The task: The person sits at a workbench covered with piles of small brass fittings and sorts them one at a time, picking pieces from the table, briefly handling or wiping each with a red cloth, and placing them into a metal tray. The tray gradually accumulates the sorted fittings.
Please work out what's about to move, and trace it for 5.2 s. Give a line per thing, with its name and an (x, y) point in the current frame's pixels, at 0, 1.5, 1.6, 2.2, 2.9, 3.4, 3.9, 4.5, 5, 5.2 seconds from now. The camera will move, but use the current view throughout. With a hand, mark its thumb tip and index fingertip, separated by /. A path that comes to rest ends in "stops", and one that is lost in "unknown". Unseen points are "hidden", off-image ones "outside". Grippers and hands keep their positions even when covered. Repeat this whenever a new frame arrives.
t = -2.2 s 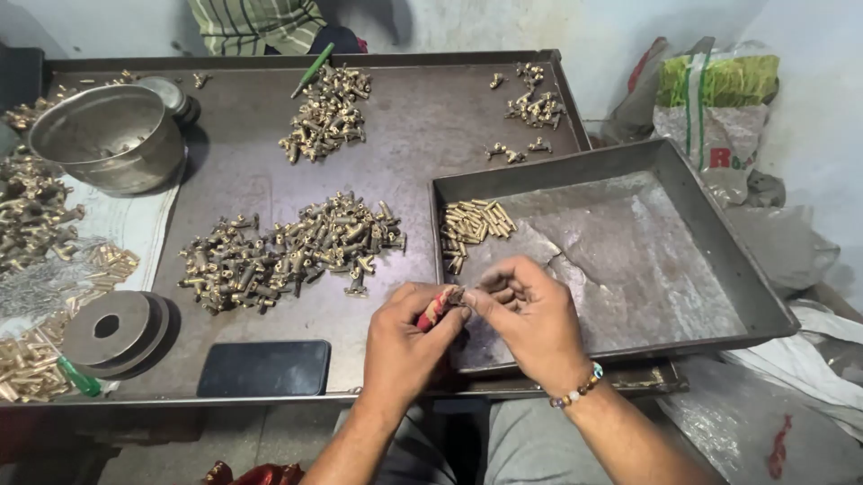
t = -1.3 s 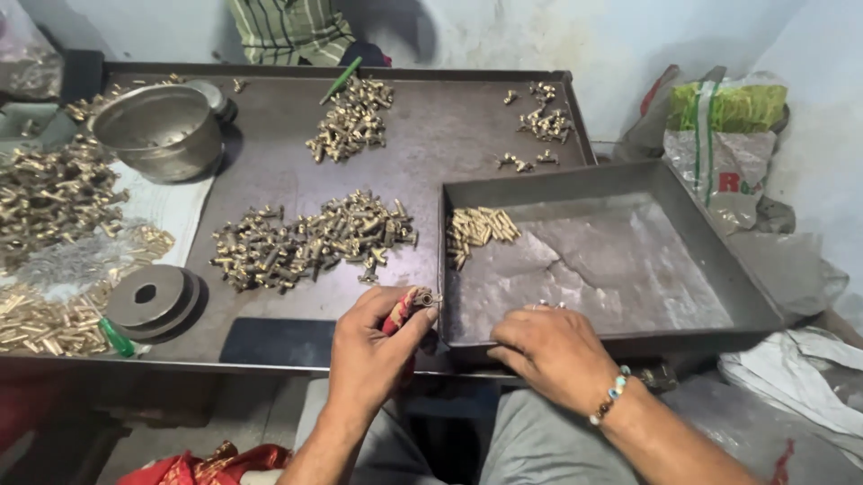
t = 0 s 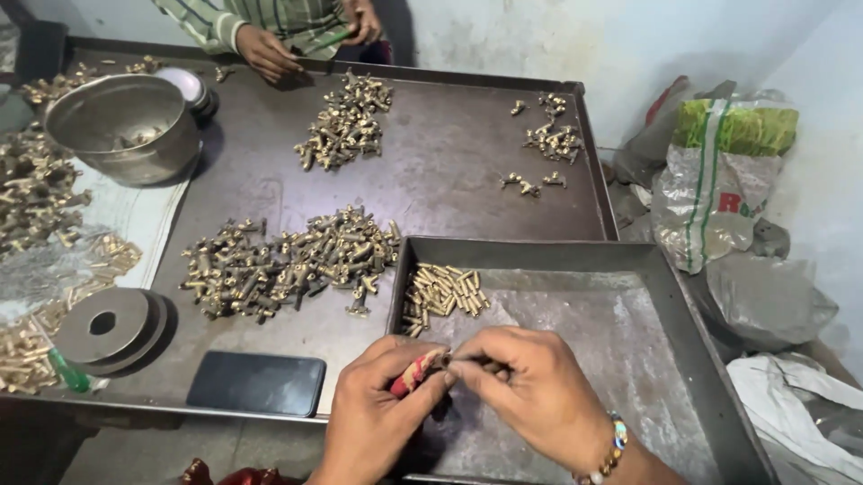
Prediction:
small red patterned cloth: (414, 373) (391, 305) (392, 299) (450, 298) (472, 295) (469, 306) (499, 328) (505, 345) (351, 253) (262, 251)
brass valve fitting: hidden hidden hidden (496, 299) (538, 339) (567, 339) (545, 319) (549, 338) (380, 256) hidden
small brass pin: hidden hidden hidden hidden hidden (559, 285) (564, 303) (561, 335) hidden hidden
left hand: (447, 378)/(440, 353) (387, 317)/(388, 302) (387, 313)/(390, 298) (472, 311)/(460, 285) (503, 287)/(483, 307) (500, 308)/(500, 297) (525, 337)/(530, 310) (529, 355)/(531, 329) (379, 253)/(369, 240) (284, 254)/(266, 251)
right hand: (460, 369)/(460, 363) (453, 337)/(447, 321) (449, 337)/(445, 320) (504, 262)/(491, 266) (502, 327)/(504, 317) (578, 288)/(549, 297) (580, 317)/(575, 299) (568, 348)/(567, 328) (550, 302)/(545, 265) (509, 298)/(506, 274)

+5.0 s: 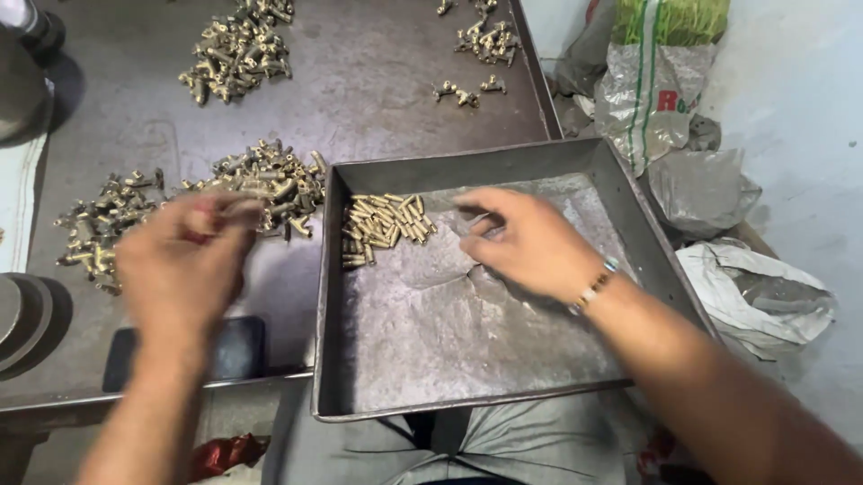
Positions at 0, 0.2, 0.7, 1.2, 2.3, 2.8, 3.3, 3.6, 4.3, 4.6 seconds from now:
small red patterned cloth: (209, 216) (105, 227) (98, 226) (372, 277) (291, 243) (281, 254) (275, 273) (328, 299) (269, 292) (91, 237)
brass valve fitting: hidden hidden hidden hidden hidden (292, 257) (329, 258) (393, 283) (322, 267) hidden
small brass pin: hidden hidden (420, 225) (407, 280) (453, 272) (444, 285) (431, 281) (408, 283) hidden hidden
left hand: (249, 210)/(233, 195) (140, 226)/(114, 226) (136, 228)/(109, 250) (400, 270)/(391, 266) (295, 253)/(284, 231) (281, 277)/(277, 243) (302, 271)/(295, 244) (369, 304)/(364, 273) (312, 285)/(297, 274) (122, 237)/(91, 239)
right hand: (465, 239)/(457, 197) (426, 239)/(421, 212) (428, 230)/(431, 218) (421, 287)/(418, 279) (482, 271)/(467, 269) (469, 284)/(456, 281) (455, 284)/(444, 267) (424, 290)/(422, 271) (408, 315)/(394, 253) (462, 258)/(457, 226)

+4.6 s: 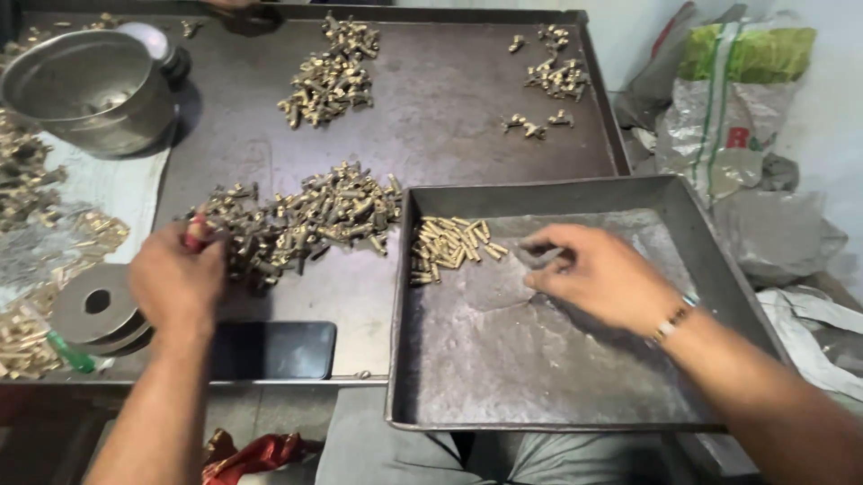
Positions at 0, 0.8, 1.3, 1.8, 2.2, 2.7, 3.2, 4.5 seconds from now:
small red patterned cloth: (197, 234) (429, 280) (455, 316) (363, 236) (333, 263) (346, 284) (354, 300) (179, 232)
brass valve fitting: hidden hidden hidden hidden (359, 286) (363, 287) (368, 315) hidden
small brass pin: hidden (479, 280) (496, 308) (513, 295) (508, 297) (496, 319) (489, 323) hidden
left hand: (221, 236)/(197, 236) (445, 286)/(450, 253) (488, 306)/(469, 309) (342, 245)/(355, 228) (351, 276)/(334, 274) (342, 287)/(349, 273) (349, 307)/(358, 295) (203, 230)/(187, 230)
right hand: (529, 280)/(524, 249) (492, 285)/(489, 294) (511, 318)/(500, 317) (535, 308)/(522, 304) (530, 310)/(517, 306) (518, 323)/(505, 315) (515, 327)/(502, 318) (495, 308)/(492, 262)

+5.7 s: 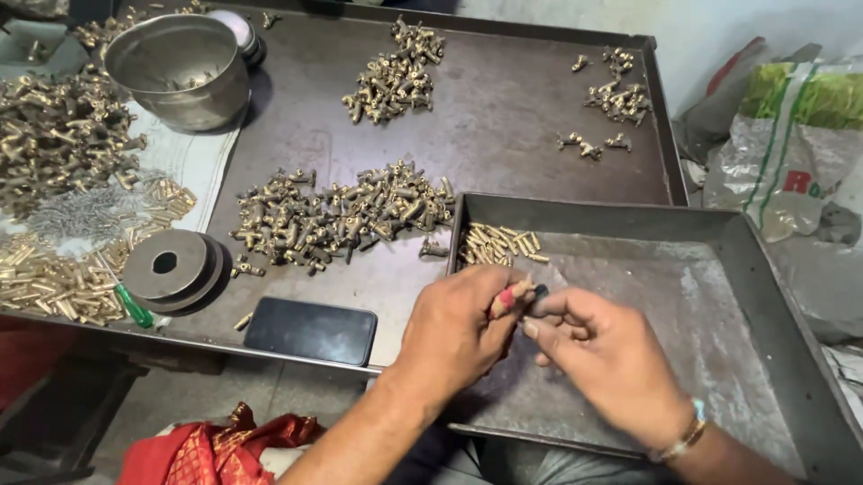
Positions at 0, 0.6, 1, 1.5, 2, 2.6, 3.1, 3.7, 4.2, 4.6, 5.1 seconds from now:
small red patterned cloth: (507, 299) (400, 246) (421, 252) (424, 286) (462, 310) (444, 303) (306, 207) (324, 204) (505, 282) (507, 308) (372, 234)
brass valve fitting: (433, 249) (433, 249) (434, 255) (467, 281) (490, 307) (465, 302) (329, 213) hidden hidden hidden hidden
small brass pin: (526, 318) (542, 319) (542, 318) (509, 291) (502, 305) hidden hidden hidden hidden hidden hidden
small brass pin: (537, 257) (537, 257) (537, 257) (537, 257) (537, 257) (537, 257) (537, 257) (551, 257) (543, 270) (536, 289) (545, 294)
left hand: (518, 310)/(522, 286) (408, 251)/(402, 225) (426, 268)/(420, 250) (463, 290)/(458, 268) (492, 321)/(483, 294) (475, 315)/(464, 291) (328, 228)/(303, 210) (345, 187)/(342, 181) (526, 283)/(533, 253) (527, 273)/(526, 278) (353, 240)/(372, 227)
right hand: (535, 330)/(527, 320) (566, 330)/(549, 321) (565, 329)/(548, 320) (528, 302)/(522, 280) (515, 317)/(509, 293) (486, 312)/(481, 294) (582, 254)/(582, 222) (554, 268)/(562, 251) (550, 279)/(536, 284) (547, 299)/(539, 284) (567, 304)/(553, 292)

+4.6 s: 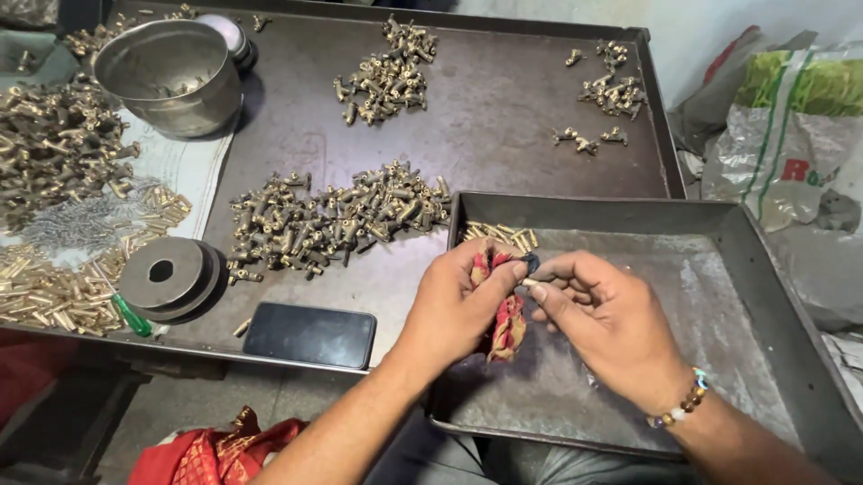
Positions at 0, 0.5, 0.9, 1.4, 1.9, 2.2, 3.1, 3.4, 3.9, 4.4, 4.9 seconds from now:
small red patterned cloth: (499, 303) (363, 229) (352, 237) (353, 269) (435, 329) (439, 334) (248, 224) (252, 223) (450, 293) (462, 360) (368, 256)
brass valve fitting: hidden hidden (363, 235) (381, 250) (479, 311) (482, 309) hidden hidden hidden hidden hidden
small brass pin: (529, 283) (538, 287) (529, 292) (526, 291) (497, 302) hidden hidden hidden hidden hidden hidden
small brass pin: hidden hidden hidden hidden hidden hidden (537, 247) (549, 268) (490, 277) (504, 317) (501, 321)
left hand: (519, 267)/(518, 271) (344, 235)/(363, 222) (353, 241)/(349, 227) (374, 262)/(364, 243) (468, 321)/(463, 301) (474, 324)/(468, 306) (258, 210)/(247, 203) (257, 198)/(252, 190) (459, 275)/(450, 226) (492, 304)/(479, 326) (367, 234)/(374, 217)
right hand: (540, 292)/(533, 277) (561, 296)/(546, 285) (552, 301)/(538, 294) (547, 300)/(539, 290) (516, 313)/(508, 293) (527, 313)/(522, 287) (543, 248)/(547, 235) (555, 259)/(558, 256) (510, 282)/(500, 273) (509, 331)/(503, 312) (527, 317)/(514, 312)

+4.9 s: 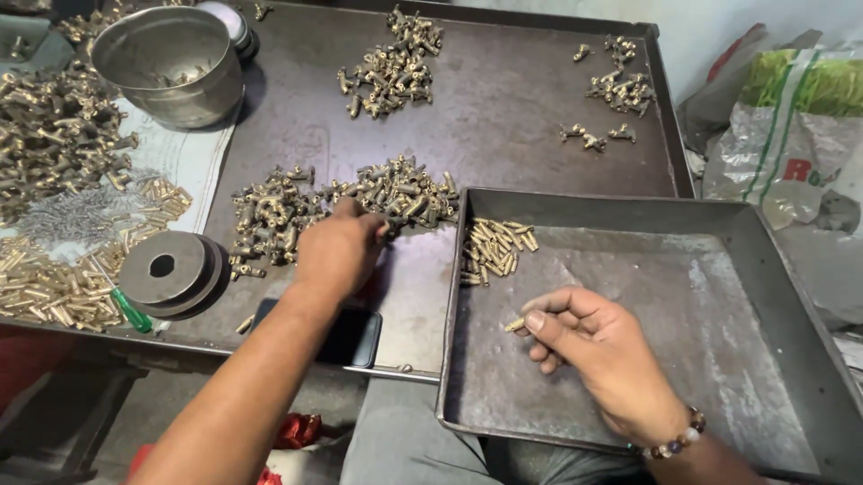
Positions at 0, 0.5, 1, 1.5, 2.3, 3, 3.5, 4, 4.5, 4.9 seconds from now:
small red patterned cloth: (376, 256) (394, 269) (418, 268) (454, 333) (440, 344) (252, 225) (367, 283) (406, 292) (502, 305) (503, 325)
brass valve fitting: hidden (414, 243) (427, 241) (496, 300) (470, 296) hidden hidden hidden hidden hidden
small brass pin: (515, 323) (521, 319) (528, 310) (507, 295) hidden hidden hidden hidden hidden hidden
small brass pin: hidden hidden hidden hidden hidden (530, 239) (527, 247) (529, 251) (523, 279) (515, 314)
left hand: (375, 233)/(382, 216) (396, 261)/(400, 237) (419, 252)/(426, 234) (489, 316)/(487, 285) (465, 309)/(456, 285) (255, 228)/(241, 220) (371, 263)/(361, 254) (416, 276)/(415, 263) (504, 300)/(513, 270) (504, 286)/(495, 274)
right hand: (542, 319)/(528, 315) (545, 316)/(533, 313) (551, 312)/(543, 302) (521, 301)/(523, 285) (516, 323)/(508, 271) (530, 255)/(538, 233) (528, 261)/(534, 238) (536, 256)/(535, 239) (531, 288)/(520, 284) (533, 306)/(528, 304)

